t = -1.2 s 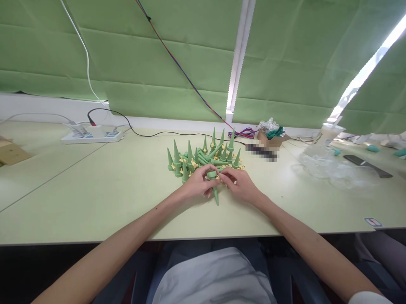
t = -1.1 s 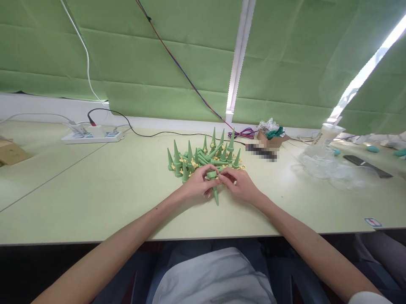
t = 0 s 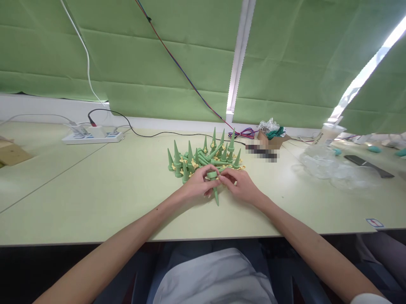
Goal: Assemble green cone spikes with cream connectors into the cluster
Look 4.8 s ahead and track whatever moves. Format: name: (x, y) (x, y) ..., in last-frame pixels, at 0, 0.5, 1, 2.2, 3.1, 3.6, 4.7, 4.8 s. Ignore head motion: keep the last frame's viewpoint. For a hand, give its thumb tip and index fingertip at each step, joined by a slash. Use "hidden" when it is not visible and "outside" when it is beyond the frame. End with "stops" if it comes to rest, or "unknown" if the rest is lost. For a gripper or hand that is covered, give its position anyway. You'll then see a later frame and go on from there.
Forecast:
right hand: (221, 178)/(220, 183) (221, 178)/(221, 183) (221, 179)/(220, 184) (220, 178)/(222, 185) (220, 178)/(222, 186) (221, 177)/(227, 187) stops

